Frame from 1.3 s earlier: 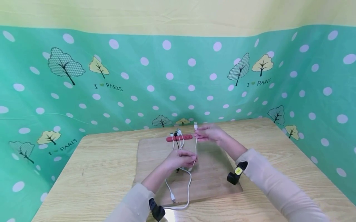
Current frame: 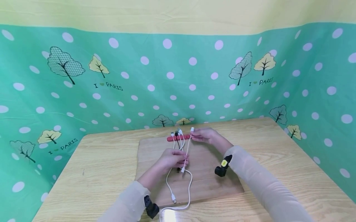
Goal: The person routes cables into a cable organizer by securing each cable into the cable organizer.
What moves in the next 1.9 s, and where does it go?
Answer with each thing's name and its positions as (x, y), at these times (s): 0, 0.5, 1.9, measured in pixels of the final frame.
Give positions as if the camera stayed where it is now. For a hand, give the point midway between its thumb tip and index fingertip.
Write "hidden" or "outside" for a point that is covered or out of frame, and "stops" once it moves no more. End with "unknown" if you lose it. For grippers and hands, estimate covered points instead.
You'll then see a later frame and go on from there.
right hand: (190, 133) (188, 133) (183, 130)

